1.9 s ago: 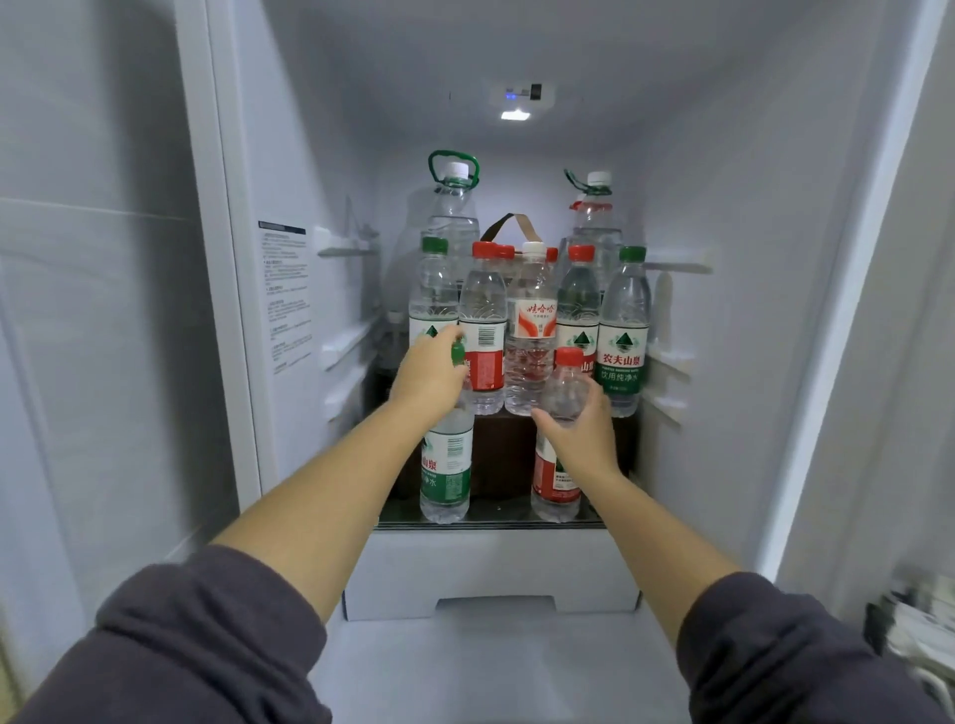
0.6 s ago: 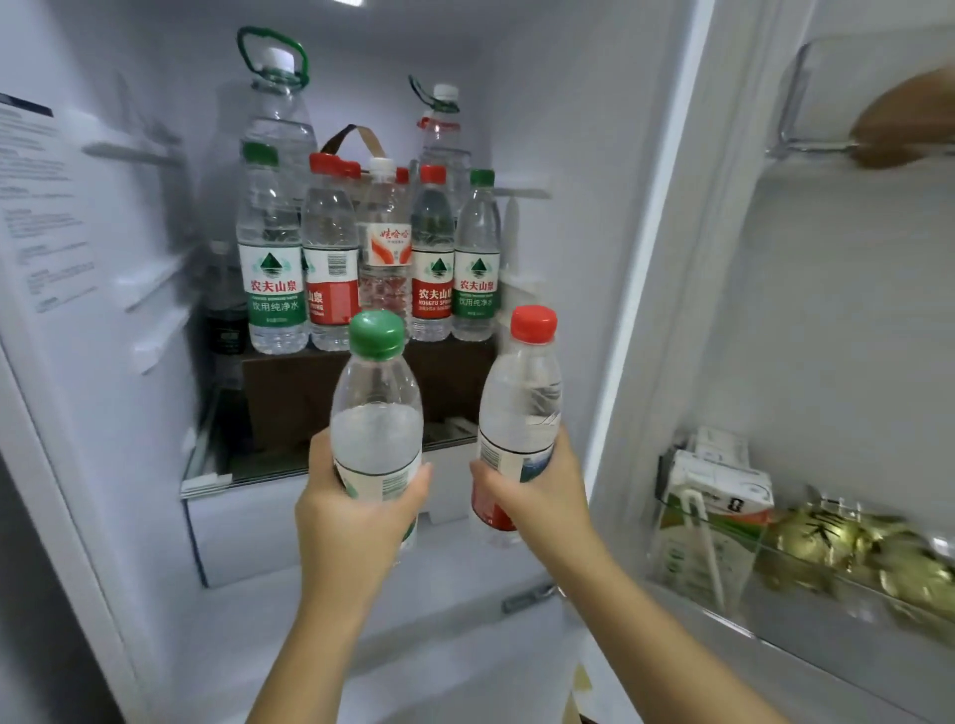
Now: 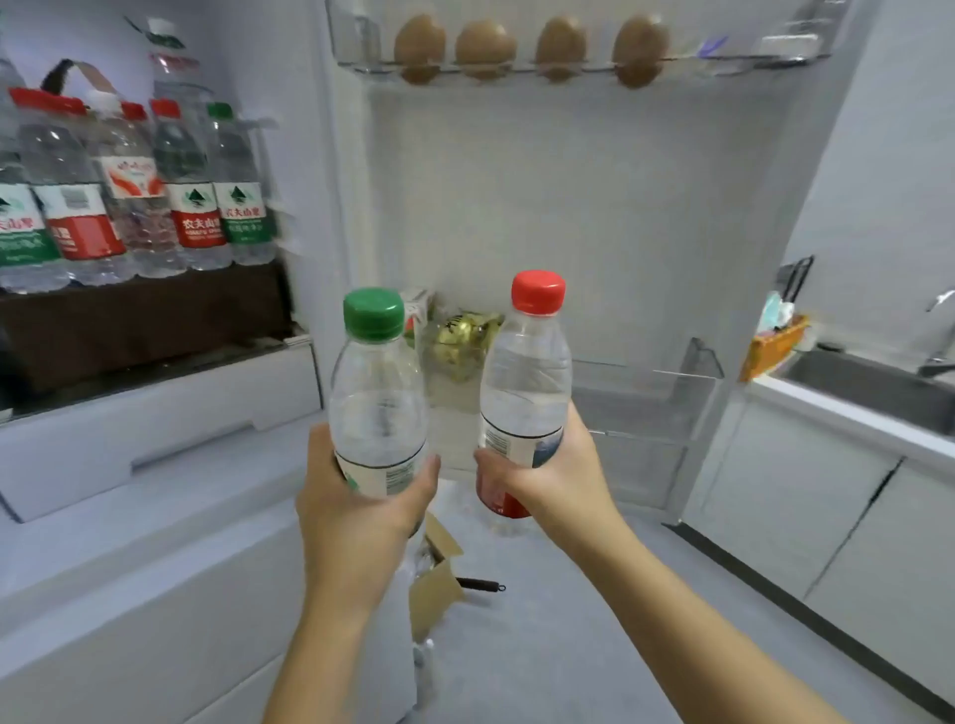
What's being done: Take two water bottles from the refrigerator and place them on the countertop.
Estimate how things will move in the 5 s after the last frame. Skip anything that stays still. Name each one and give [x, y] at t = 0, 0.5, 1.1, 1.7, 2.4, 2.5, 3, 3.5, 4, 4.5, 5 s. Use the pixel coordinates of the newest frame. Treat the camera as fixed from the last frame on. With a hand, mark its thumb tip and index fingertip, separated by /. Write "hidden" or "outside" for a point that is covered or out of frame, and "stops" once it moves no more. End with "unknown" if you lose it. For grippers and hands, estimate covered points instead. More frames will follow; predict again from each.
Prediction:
green-capped water bottle: [379, 418] [766, 473] outside outside outside outside outside outside outside outside outside
red-capped water bottle: [524, 400] [936, 505] outside outside outside outside outside outside outside outside outside
left hand: [439, 464]/[383, 433] [808, 540]/[741, 469] outside outside outside outside outside outside outside outside outside
right hand: [479, 461]/[508, 403] [830, 536]/[905, 497] outside outside outside outside outside outside outside outside outside

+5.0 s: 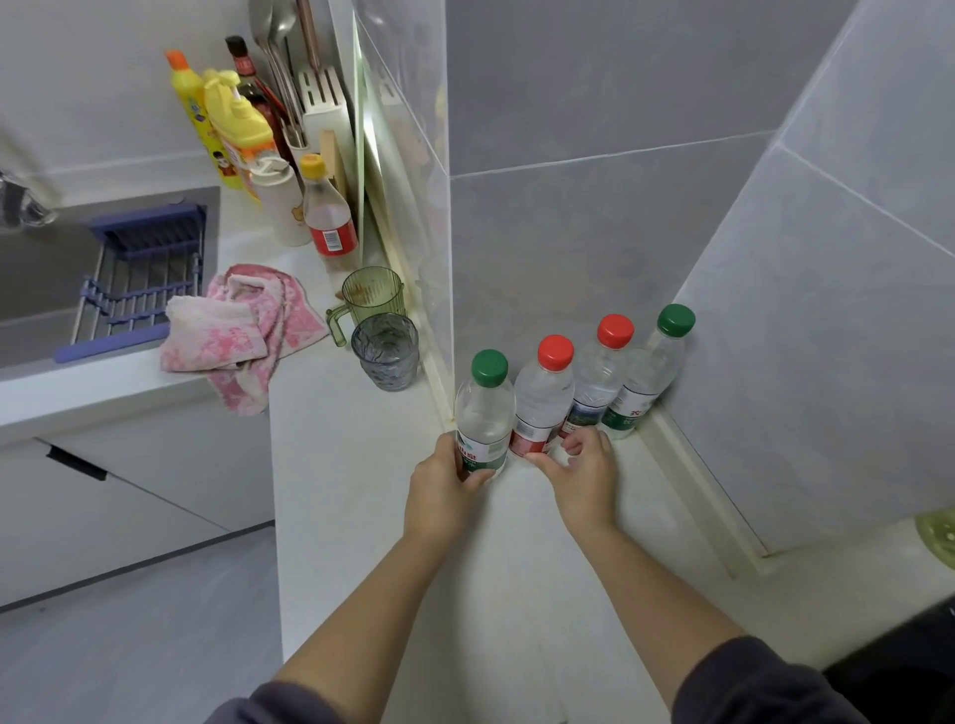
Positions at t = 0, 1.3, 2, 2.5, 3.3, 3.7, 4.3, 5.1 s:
left hand: [490, 468]/[464, 454] [478, 500]/[454, 491] outside/[271, 583] outside unknown
right hand: [526, 459]/[563, 452] [552, 478]/[612, 436] [465, 669]/[516, 530] outside unknown

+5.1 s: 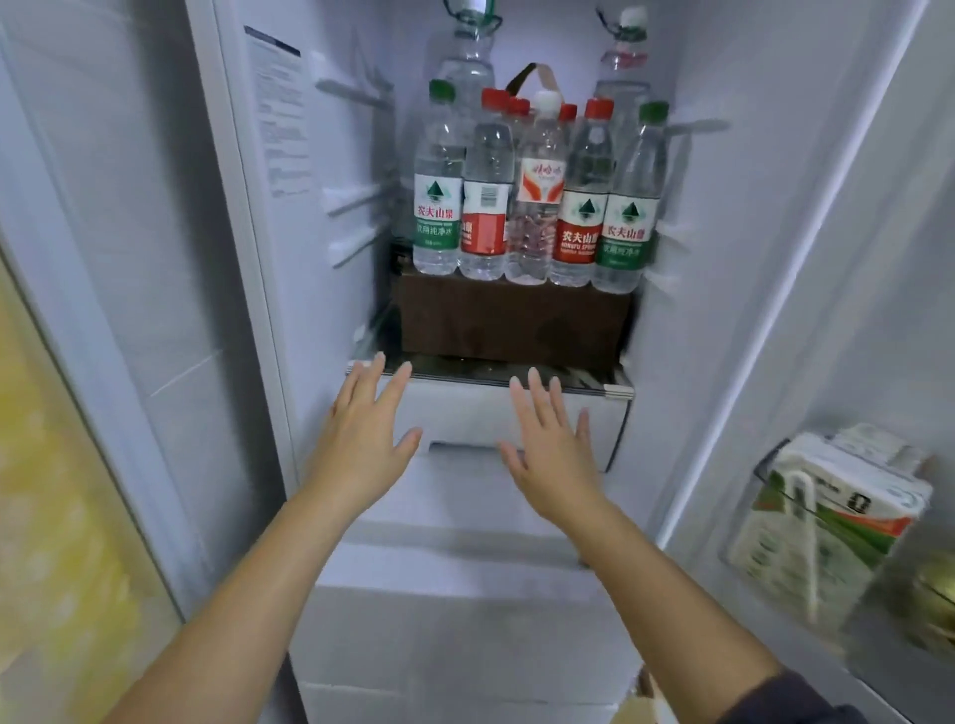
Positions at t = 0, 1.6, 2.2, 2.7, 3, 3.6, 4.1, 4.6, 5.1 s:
white-capped water bottle with dark green label: [400, 276] [400, 255] [382, 257] [424, 311] [499, 335] [528, 300] stops
green-capped water bottle: [437, 182] [437, 182] [437, 182] [437, 182] [437, 182] [437, 182] [437, 190] [437, 196] [456, 297]
left hand: [417, 420]/[401, 357] [419, 195]/[412, 193] [395, 233]/[376, 212] [455, 237]/[444, 223] [527, 261]/[518, 251] [556, 229]/[549, 210] [457, 206]/[406, 168] [463, 214]/[422, 189] [478, 322]/[445, 285]
right hand: [500, 435]/[517, 378] [548, 340]/[547, 281] [543, 329]/[547, 268] [539, 338]/[545, 273] [502, 368]/[521, 315] [505, 342]/[529, 312] [505, 338]/[534, 311] stops

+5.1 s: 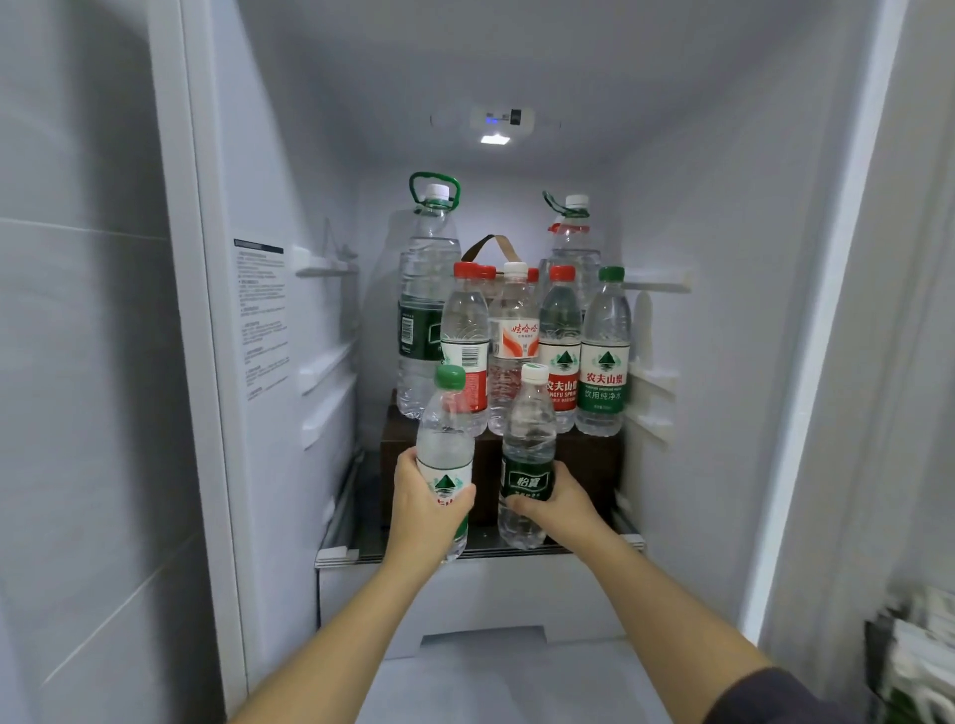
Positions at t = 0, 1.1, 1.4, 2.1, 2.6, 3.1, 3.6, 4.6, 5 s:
white-capped water bottle with dark green label: [528, 457] [549, 480] [593, 562] hidden hidden hidden hidden hidden hidden
green-capped water bottle: [445, 463] [447, 464] [490, 555] hidden hidden hidden hidden hidden hidden
left hand: [473, 489]/[432, 451] [485, 507]/[447, 471] [529, 603]/[486, 561] unknown
right hand: [505, 503]/[531, 468] [512, 517]/[544, 481] [546, 615]/[580, 557] unknown

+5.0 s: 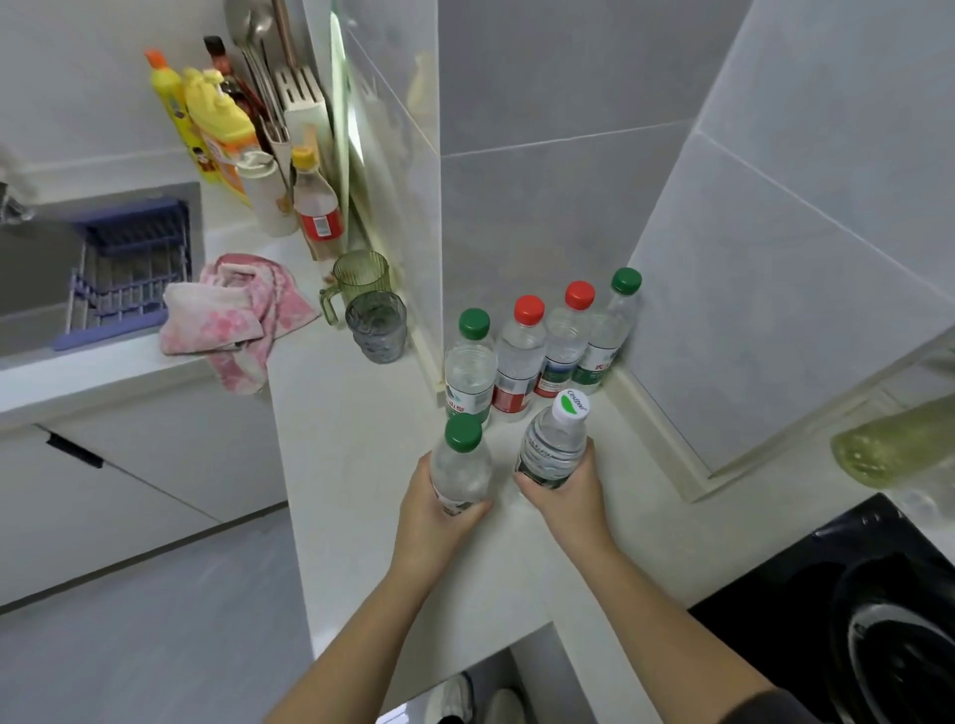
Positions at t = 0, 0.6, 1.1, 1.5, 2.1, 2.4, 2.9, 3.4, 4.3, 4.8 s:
white-capped water bottle with dark green label: [552, 445] [605, 402] [623, 386] [639, 363] stops
green-capped water bottle: [461, 467] [536, 420] [561, 400] [583, 386] stops
left hand: [488, 504]/[460, 460] [547, 466]/[531, 433] [557, 447]/[531, 411] [576, 431]/[548, 411] [577, 430]/[549, 410] [574, 429]/[545, 408] [557, 452]/[527, 426] [580, 458]/[585, 429] [528, 478]/[538, 424] [548, 471]/[588, 417]
right hand: [518, 482]/[552, 445] [561, 439]/[590, 416] [581, 432]/[620, 422] [599, 420]/[627, 424] [601, 420]/[624, 420] [598, 417]/[624, 418] [596, 467]/[616, 434] [623, 468]/[613, 398] [629, 478]/[625, 416] [649, 472]/[627, 406]

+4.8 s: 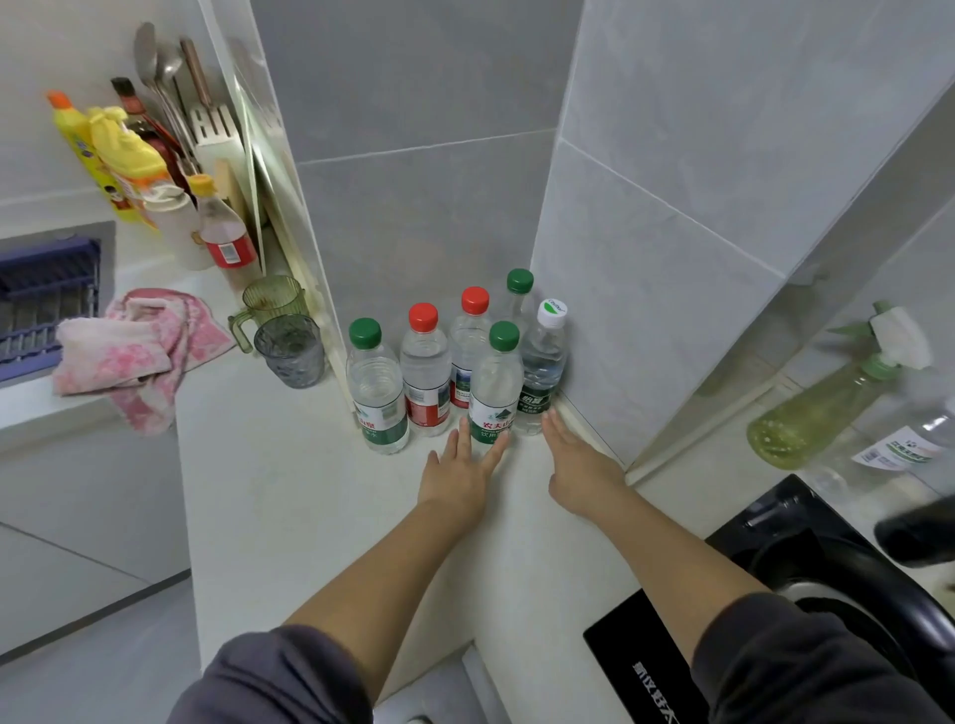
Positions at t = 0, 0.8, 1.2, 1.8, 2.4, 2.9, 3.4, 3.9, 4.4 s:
left hand: [467, 482]/[504, 423] outside unknown
right hand: [567, 472]/[543, 409] outside unknown

